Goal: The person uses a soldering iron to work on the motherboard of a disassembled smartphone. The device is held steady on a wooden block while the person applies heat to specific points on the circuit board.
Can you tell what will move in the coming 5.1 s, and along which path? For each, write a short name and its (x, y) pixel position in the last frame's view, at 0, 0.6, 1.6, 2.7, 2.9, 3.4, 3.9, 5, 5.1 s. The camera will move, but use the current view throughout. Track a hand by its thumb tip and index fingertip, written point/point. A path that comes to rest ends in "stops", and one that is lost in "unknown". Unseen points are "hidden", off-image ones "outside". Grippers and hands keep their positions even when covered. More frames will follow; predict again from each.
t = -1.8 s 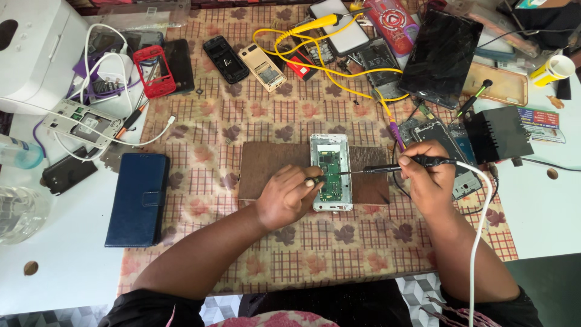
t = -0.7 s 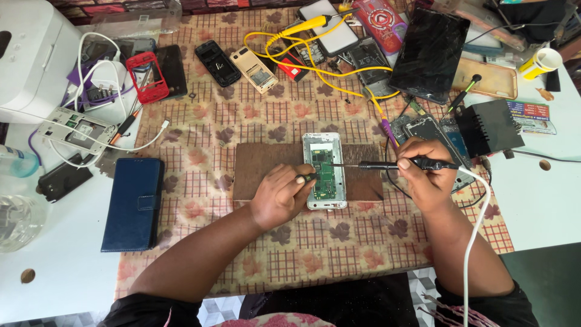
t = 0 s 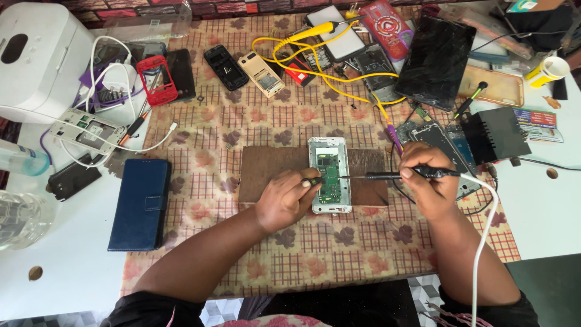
left hand: (320, 186)/(307, 182) (315, 183)/(299, 173) (316, 183)/(304, 175) stops

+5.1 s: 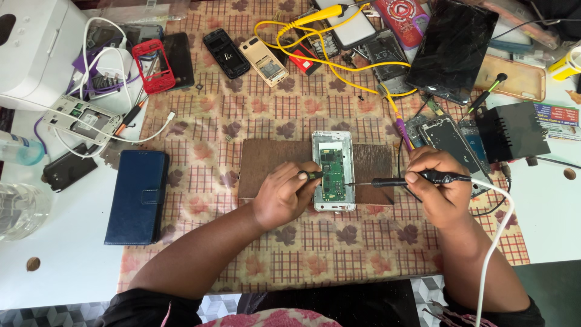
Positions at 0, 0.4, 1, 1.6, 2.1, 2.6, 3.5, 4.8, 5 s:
black soldering iron with white cord: (408, 181) (408, 180) (405, 185) (411, 181) (411, 174) (417, 172) (411, 175) (411, 165) (411, 165)
small green and black screwdriver: (312, 175) (290, 188) hidden hidden (307, 139) (314, 148) (324, 156) (315, 142) (316, 142)
left hand: (319, 180)/(308, 172) (306, 193)/(269, 173) outside/(367, 292) (356, 314)/(372, 273) (311, 134)/(301, 112) (319, 153)/(309, 138) (329, 161)/(319, 149) (323, 152)/(304, 128) (323, 153)/(303, 128)
right hand: (409, 175)/(413, 171) (408, 174)/(414, 171) (406, 180)/(411, 176) (413, 176)/(418, 171) (414, 169)/(420, 166) (418, 168)/(424, 164) (413, 173)/(418, 170) (417, 158)/(420, 155) (417, 159)/(419, 156)

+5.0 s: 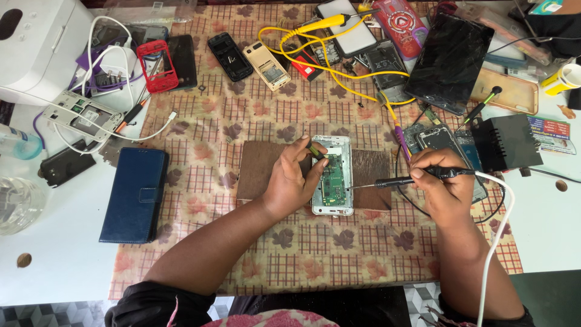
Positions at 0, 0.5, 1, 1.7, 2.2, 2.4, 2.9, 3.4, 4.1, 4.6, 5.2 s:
black soldering iron with white cord: (411, 178) (411, 182) (407, 186) (407, 190) (405, 191) (404, 191) (403, 193) (402, 195) (401, 197) (400, 198) (406, 196)
right hand: (417, 172)/(420, 169) (415, 176)/(417, 171) (409, 182)/(412, 178) (408, 187)/(412, 182) (406, 187)/(410, 183) (405, 188)/(410, 183) (401, 191)/(407, 188) (401, 192)/(407, 188) (400, 195)/(406, 191) (399, 197)/(404, 193) (407, 193)/(412, 189)

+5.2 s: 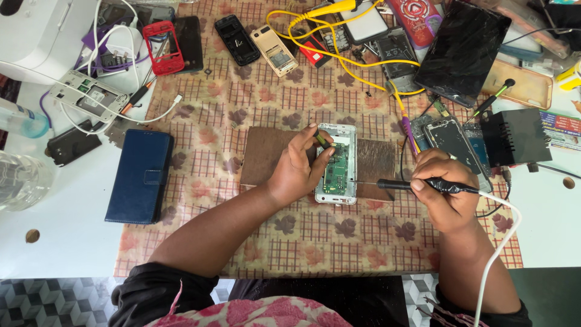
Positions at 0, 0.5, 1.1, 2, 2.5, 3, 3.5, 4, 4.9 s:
black soldering iron with white cord: (413, 185) (411, 184) (410, 186) (409, 185) (413, 183) (410, 173) (409, 178) (403, 186) (419, 181)
small green and black screwdriver: (321, 140) (321, 139) (322, 139) (321, 139) (320, 140) (305, 127) (301, 122) (306, 128) (325, 147)
left hand: (331, 153)/(312, 124) (330, 153)/(312, 124) (331, 152)/(312, 123) (330, 152)/(312, 122) (329, 151)/(310, 125) (315, 137)/(296, 114) (312, 131)/(291, 109) (315, 136)/(294, 116) (334, 157)/(321, 130)
right hand: (414, 183)/(419, 179) (410, 182)/(416, 178) (410, 185)/(415, 180) (409, 184)/(413, 178) (414, 179)/(420, 175) (407, 168)/(417, 166) (406, 175)/(415, 170) (402, 181)/(408, 178) (421, 176)/(428, 172)

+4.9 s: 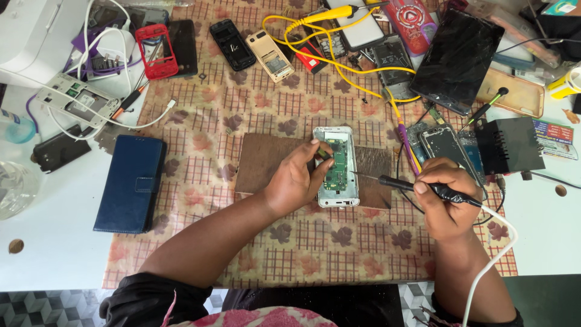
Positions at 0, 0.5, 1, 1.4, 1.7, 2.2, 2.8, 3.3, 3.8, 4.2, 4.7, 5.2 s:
black soldering iron with white cord: (417, 188) (416, 189) (412, 188) (411, 188) (410, 188) (406, 196) (411, 184) (413, 183) (412, 184) (413, 183) (407, 191) (417, 181)
left hand: (332, 164)/(319, 137) (332, 166)/(325, 138) (333, 167)/(322, 140) (333, 167)/(321, 141) (333, 167)/(324, 140) (332, 166)/(320, 141) (333, 167)/(327, 144) stops
right hand: (418, 183)/(426, 180) (416, 186)/(422, 181) (413, 185)/(418, 180) (411, 185)/(418, 180) (409, 186)/(417, 181) (402, 193)/(409, 189) (412, 181)/(418, 176) (415, 179)/(422, 175) (414, 180)/(418, 176) (417, 179)/(422, 174) (405, 188)/(415, 185) (420, 179)/(429, 174)

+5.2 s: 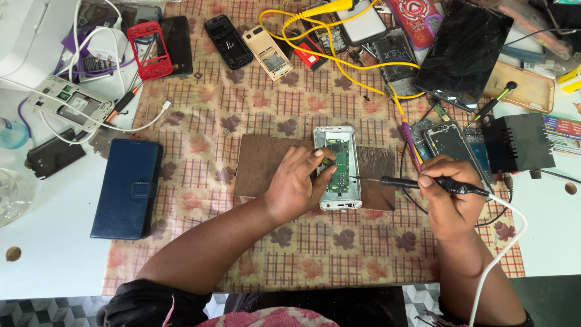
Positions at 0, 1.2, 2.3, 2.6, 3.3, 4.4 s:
black soldering iron with white cord: (420, 183) (380, 226) (421, 159) stops
right hand: (423, 181)/(432, 176) (372, 230)/(380, 231) (432, 152)/(434, 147) (432, 151)/(434, 146) (431, 144)/(434, 141) (435, 145)/(446, 139)

